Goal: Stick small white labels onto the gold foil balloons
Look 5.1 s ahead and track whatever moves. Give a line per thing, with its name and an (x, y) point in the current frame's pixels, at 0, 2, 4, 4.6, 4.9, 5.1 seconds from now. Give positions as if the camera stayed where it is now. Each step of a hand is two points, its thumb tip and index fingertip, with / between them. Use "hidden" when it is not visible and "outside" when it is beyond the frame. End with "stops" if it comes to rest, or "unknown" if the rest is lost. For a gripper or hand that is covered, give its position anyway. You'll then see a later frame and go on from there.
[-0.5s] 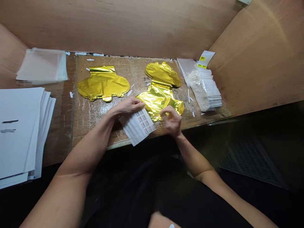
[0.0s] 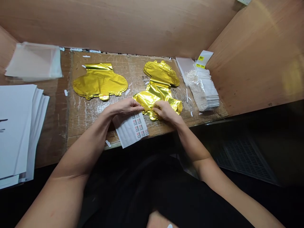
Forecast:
white label sheet: (131, 129) (143, 119) (132, 124) (138, 125) (143, 117) (147, 118)
gold foil balloon: (157, 99) (160, 72) (160, 72) hidden hidden hidden
gold foil balloon: hidden (160, 101) (156, 97) (160, 73) stops
left hand: (144, 112)/(134, 113) (144, 100)/(136, 106) (143, 104)/(143, 106) (146, 104)/(136, 109) (145, 99)/(142, 100) (147, 103)/(143, 94)
right hand: (154, 109)/(155, 111) (173, 65)/(175, 76) (153, 107)/(156, 111) (185, 61)/(187, 62) (147, 107)/(149, 106) (151, 105)/(150, 102)

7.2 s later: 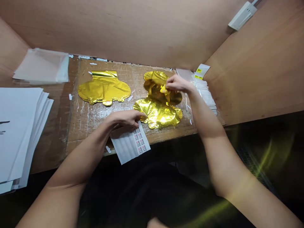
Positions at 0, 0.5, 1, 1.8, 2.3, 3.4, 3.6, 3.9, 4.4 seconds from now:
white label sheet: (131, 142) (148, 120) (146, 125) (146, 129) (145, 132) (133, 139) (132, 135) (131, 139) (124, 141)
gold foil balloon: (161, 89) (161, 82) (161, 82) (161, 82) (161, 82) (161, 82) (161, 82) (161, 82) hidden
gold foil balloon: (159, 113) (159, 113) (159, 113) (159, 113) (159, 113) (158, 105) (160, 105) (158, 105) (167, 84)
left hand: (138, 126)/(148, 121) (145, 108)/(142, 106) (149, 106)/(143, 109) (148, 108)/(144, 112) (150, 111)/(147, 113) (149, 119)/(146, 119) (147, 113)/(145, 113) (148, 119)/(142, 122) (143, 122)/(140, 126)
right hand: (164, 90)/(166, 92) (155, 116)/(158, 111) (160, 115)/(164, 122) (155, 116)/(152, 118) (151, 115)/(150, 114) (154, 116)/(158, 117) (154, 116)/(159, 119) (157, 101)/(163, 104) (167, 96)/(175, 99)

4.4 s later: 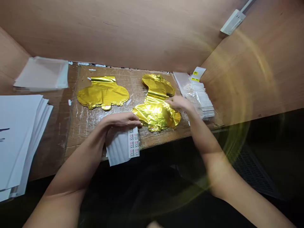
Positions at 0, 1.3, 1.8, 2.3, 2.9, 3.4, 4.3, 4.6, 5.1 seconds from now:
white label sheet: (123, 144) (144, 132) (143, 132) (129, 141) (125, 147) (137, 127) (137, 131) stops
gold foil balloon: (157, 113) (157, 113) (157, 113) (151, 106) (149, 108) (163, 90) stops
left hand: (142, 125)/(138, 130) (147, 115)/(139, 110) (143, 115)/(142, 110) (134, 124)/(142, 114) (134, 129)/(144, 122) (138, 112)/(139, 104) (143, 110)/(140, 112) stops
right hand: (165, 99)/(173, 102) (147, 111)/(146, 112) (149, 112)/(150, 114) (145, 116)/(152, 120) (152, 107)/(154, 110) (151, 108)/(150, 107) (147, 117)/(145, 115) stops

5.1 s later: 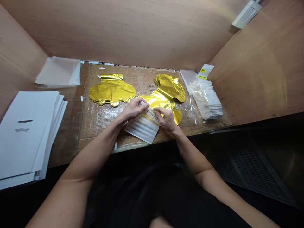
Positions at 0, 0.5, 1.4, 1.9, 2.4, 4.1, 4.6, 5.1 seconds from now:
white label sheet: (143, 125) (145, 126) (131, 136) (131, 133) (137, 131) (129, 135) (134, 132) (140, 129)
gold foil balloon: (159, 102) (159, 102) (157, 103) (157, 102) (177, 89) (169, 84) stops
left hand: (150, 106)/(147, 107) (150, 107)/(147, 108) (143, 118)/(140, 118) (145, 117)/(141, 117) (148, 113)/(144, 113) (146, 119)/(140, 120) (144, 115)/(139, 116) (148, 110)/(142, 112)
right hand: (154, 111)/(152, 111) (155, 112)/(152, 113) (149, 111)/(152, 114) (151, 111)/(154, 115) (179, 82)/(178, 81) (179, 88)/(179, 89) (153, 121)/(155, 123) (155, 120)/(151, 118)

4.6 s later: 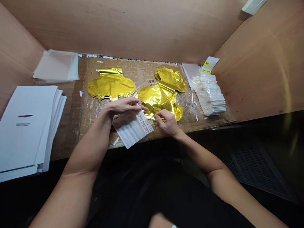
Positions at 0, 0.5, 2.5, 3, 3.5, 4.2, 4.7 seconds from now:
white label sheet: (133, 128) (139, 125) hidden (132, 131) (133, 136) (143, 116) (140, 128)
gold foil balloon: (157, 99) (157, 99) (156, 100) (159, 100) (158, 98) (170, 80) (170, 80)
left hand: (143, 111)/(138, 112) (147, 106)/(141, 108) unknown
right hand: (153, 117)/(154, 119) (154, 116)/(150, 114) (154, 106)/(157, 109) (166, 81)/(170, 83) (157, 103)/(161, 106) (156, 111)/(157, 109) (153, 114)/(152, 113)

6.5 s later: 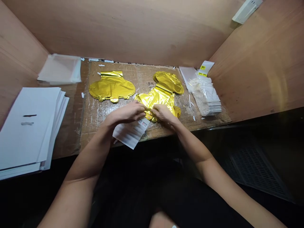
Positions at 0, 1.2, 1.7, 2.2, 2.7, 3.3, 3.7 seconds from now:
white label sheet: hidden (159, 134) (159, 132) (163, 126) (157, 132) (142, 138) (136, 150)
gold foil balloon: (156, 101) (169, 82) stops
right hand: (151, 110)/(154, 113) (170, 123)/(171, 125) (170, 121)/(173, 127) (175, 120)/(176, 122) (164, 119)/(160, 119) (154, 114)/(153, 116) (151, 109)/(154, 111)

